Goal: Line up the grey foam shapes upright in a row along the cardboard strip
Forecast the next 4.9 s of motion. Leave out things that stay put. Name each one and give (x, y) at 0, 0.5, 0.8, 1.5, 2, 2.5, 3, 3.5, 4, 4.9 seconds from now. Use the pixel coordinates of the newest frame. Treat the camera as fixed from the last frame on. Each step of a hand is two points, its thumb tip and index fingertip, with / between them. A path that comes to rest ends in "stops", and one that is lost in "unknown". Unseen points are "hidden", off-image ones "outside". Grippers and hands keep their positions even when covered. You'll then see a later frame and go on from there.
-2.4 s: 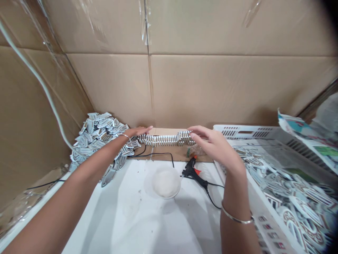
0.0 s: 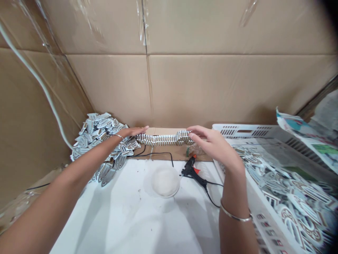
left hand: (148, 127)/(146, 135) (152, 146)/(151, 141) (132, 164)/(134, 156) (132, 146)/(135, 144) (136, 178)/(146, 169) (137, 190)/(149, 179) (134, 188)/(147, 180) (135, 156)/(137, 148) (135, 143)/(136, 143) (133, 184)/(138, 175)
right hand: (192, 134)/(186, 133) (195, 133)/(189, 132) (190, 134)/(184, 133) (182, 136)/(177, 135) (182, 136)/(177, 136) (181, 137)/(176, 136) (181, 137)/(175, 137) (181, 137)/(176, 137) (183, 136)/(178, 136) (197, 124)/(192, 123)

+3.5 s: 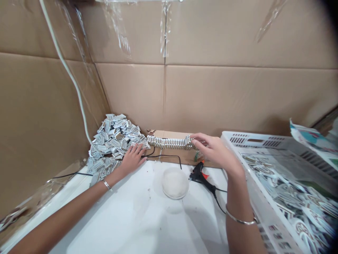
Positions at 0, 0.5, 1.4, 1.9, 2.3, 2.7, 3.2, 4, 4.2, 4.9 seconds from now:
left hand: (145, 157)/(147, 149) (146, 144)/(146, 144) (144, 182)/(148, 174) (163, 148)/(164, 149) (164, 150)/(168, 149) (163, 142)/(166, 141) (144, 163)/(145, 167) (136, 182)/(143, 185) (133, 182)/(140, 184) (131, 182)/(138, 184)
right hand: (195, 141)/(189, 140) (197, 140)/(191, 140) (210, 130)/(205, 128) (211, 128)/(206, 128) (217, 128)/(212, 127) (221, 127)/(216, 127) (283, 123)/(271, 114) (187, 146)/(184, 138) (187, 148)/(183, 137) (188, 147)/(182, 138)

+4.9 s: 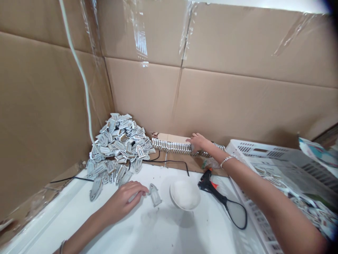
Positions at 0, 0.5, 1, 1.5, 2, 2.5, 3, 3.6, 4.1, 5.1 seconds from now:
small clear plastic bag with green strip: (210, 164) (210, 164) (210, 164) (210, 164) (210, 164) (210, 164) (210, 164) (210, 164) (210, 164) (218, 166)
left hand: (141, 192)/(148, 194) (141, 192)/(148, 195) (141, 193)/(148, 195) (142, 194)/(148, 196) (142, 195)/(149, 197) (142, 195)/(148, 197) (142, 196)/(148, 196) (143, 197)/(149, 197) (144, 198)/(149, 198) (145, 201)/(150, 201)

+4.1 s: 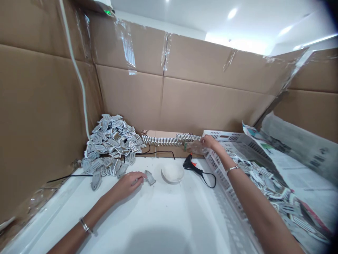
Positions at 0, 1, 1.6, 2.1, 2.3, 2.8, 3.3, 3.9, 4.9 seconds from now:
small clear plastic bag with green strip: (195, 147) (196, 149) (197, 149) (197, 149) (198, 149) (197, 145) (208, 129) (206, 121) hidden
right hand: (200, 144)/(201, 142) (201, 152)/(202, 148) (202, 151)/(203, 147) (204, 147)/(205, 147) (204, 148)/(204, 148) (206, 145)/(205, 146) (217, 134)/(217, 135) (215, 128)/(217, 132) unknown

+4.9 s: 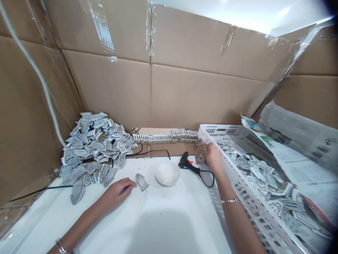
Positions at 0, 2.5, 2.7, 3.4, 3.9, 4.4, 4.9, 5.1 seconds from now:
left hand: (132, 185)/(137, 188) (179, 126)/(179, 134) (180, 126)/(181, 133) stops

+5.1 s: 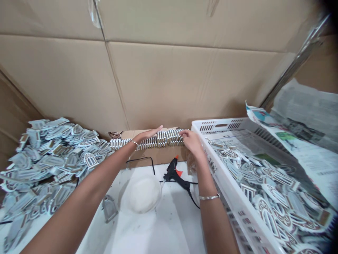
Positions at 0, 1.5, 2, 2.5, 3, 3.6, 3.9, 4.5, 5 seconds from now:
left hand: (164, 134)/(165, 134) (167, 138)/(162, 135) (167, 137)/(161, 134) (165, 136)/(161, 136) (164, 136)/(160, 131) (161, 132)/(160, 135) (163, 128)/(160, 132) (139, 145)/(137, 148) (157, 140)/(153, 141)
right hand: (185, 136)/(178, 134) (183, 134)/(176, 133) (184, 135)/(177, 133) (188, 132)/(181, 131) (207, 122)/(201, 119) (219, 121)/(215, 117) (222, 120)/(218, 117) (238, 111)/(232, 115) (245, 112)/(239, 115)

